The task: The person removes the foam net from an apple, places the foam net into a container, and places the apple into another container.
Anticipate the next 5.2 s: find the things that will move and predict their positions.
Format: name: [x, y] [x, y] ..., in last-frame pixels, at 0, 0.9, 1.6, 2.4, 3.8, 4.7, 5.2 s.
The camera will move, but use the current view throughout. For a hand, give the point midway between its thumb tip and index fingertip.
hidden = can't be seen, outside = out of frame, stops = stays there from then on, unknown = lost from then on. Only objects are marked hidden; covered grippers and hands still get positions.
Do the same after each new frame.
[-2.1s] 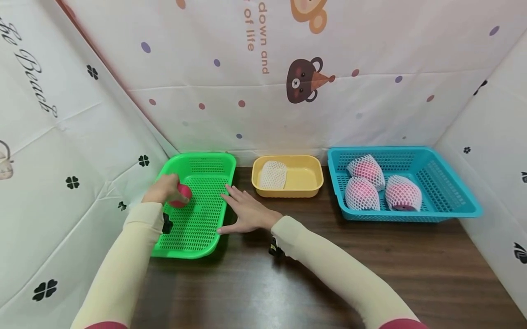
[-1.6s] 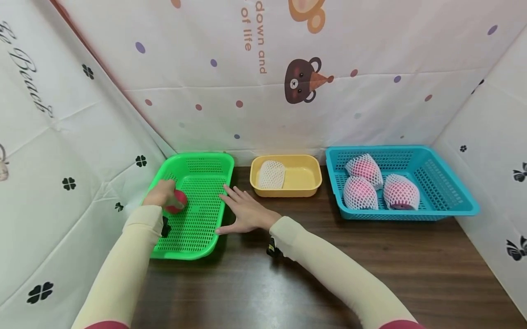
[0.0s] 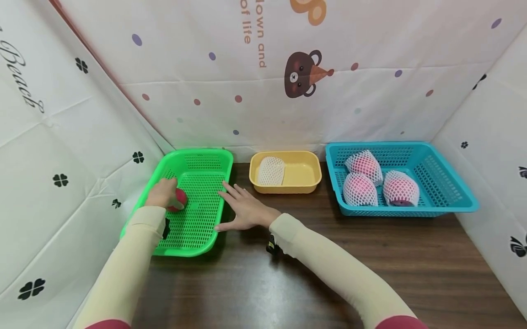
left hand: [177, 200] [177, 198] [192, 162] [240, 156] [308, 172] [332, 184] [339, 188]

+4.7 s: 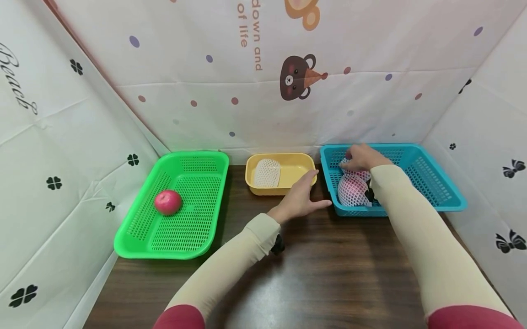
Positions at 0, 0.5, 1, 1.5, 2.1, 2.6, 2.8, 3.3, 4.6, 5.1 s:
red apple: [359, 170] [359, 170] [356, 168] [354, 167] [353, 167] [354, 166] [354, 165] [357, 163] [363, 158] [364, 156]
white foam net: [352, 167] [352, 167] [348, 166] [347, 165] [346, 165] [346, 164] [346, 164] [348, 163] [357, 156] [359, 155]
left hand: [327, 186] [334, 190] [338, 191] stops
right hand: [347, 162] [351, 165] [352, 166] [352, 167] [353, 166] [354, 166] [354, 167] [356, 163] [367, 154] [368, 153]

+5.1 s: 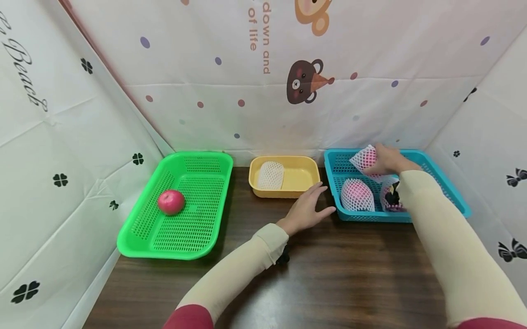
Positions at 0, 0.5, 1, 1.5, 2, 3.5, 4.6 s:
red apple: [370, 161] [369, 162] [369, 160] [365, 159] [360, 160] [315, 182] [284, 203]
white foam net: [366, 160] [365, 161] [366, 159] [362, 158] [357, 159] [312, 182] [281, 203]
left hand: [334, 198] [324, 195] [311, 194] [295, 192] [282, 194] [265, 197] [257, 200]
right hand: [372, 157] [370, 160] [370, 159] [366, 158] [362, 159] [314, 182] [284, 204]

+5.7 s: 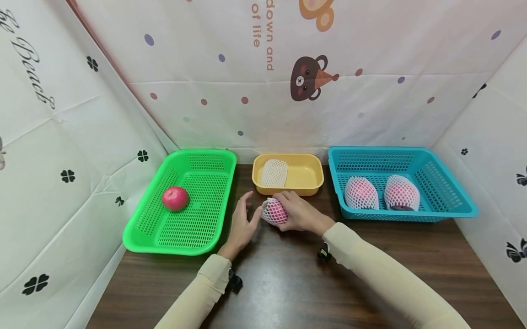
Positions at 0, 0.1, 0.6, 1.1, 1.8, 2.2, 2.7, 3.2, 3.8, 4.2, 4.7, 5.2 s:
white foam net: [274, 211] [274, 211] [274, 212] [274, 212] [274, 208] [275, 205] [279, 205] [282, 207] [285, 209] stops
left hand: [258, 200] [258, 200] [257, 200] [258, 201] [258, 203] [256, 201] [259, 202] [268, 204] [276, 207] [279, 208] stops
right hand: [276, 213] [276, 213] [275, 213] [275, 213] [277, 210] [279, 209] [290, 207] [296, 208] [299, 210] [303, 211] unknown

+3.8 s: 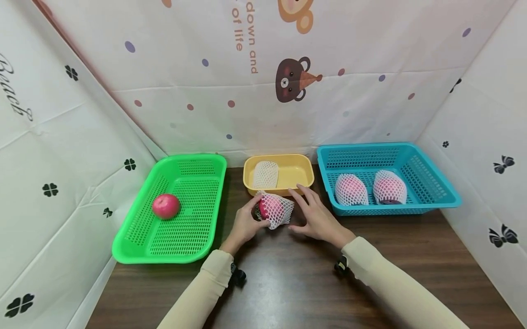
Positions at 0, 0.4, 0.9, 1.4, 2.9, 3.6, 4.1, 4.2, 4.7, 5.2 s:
red apple: [271, 209] [271, 209] [270, 209] [270, 210] [262, 214] [254, 214] [251, 217] stops
white foam net: [277, 210] [278, 210] [279, 210] [278, 210] [271, 212] [271, 209] [275, 205] [274, 203] [272, 188] [279, 159]
left hand: [268, 209] [271, 209] [272, 210] [271, 212] [266, 214] [260, 214] [256, 217] stops

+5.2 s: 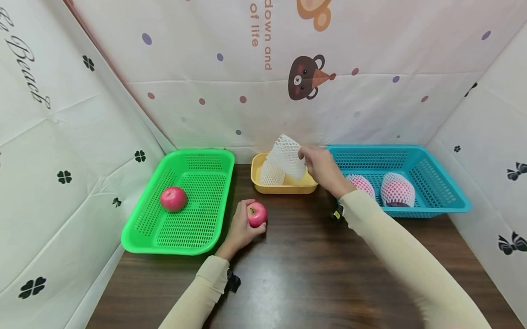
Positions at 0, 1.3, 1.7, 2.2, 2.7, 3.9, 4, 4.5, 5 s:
red apple: [256, 214] [256, 214] [256, 214] [256, 214] [255, 214] [260, 213] [260, 214] [262, 210] [254, 196]
white foam net: [287, 156] [297, 167] stops
left hand: [261, 215] [260, 214] [260, 214] [260, 214] [260, 214] [263, 216] [264, 214] [265, 212] [260, 198]
right hand: [304, 156] [306, 166] [302, 175] [298, 174] [286, 174] [290, 180] [290, 181] [283, 190] [271, 194]

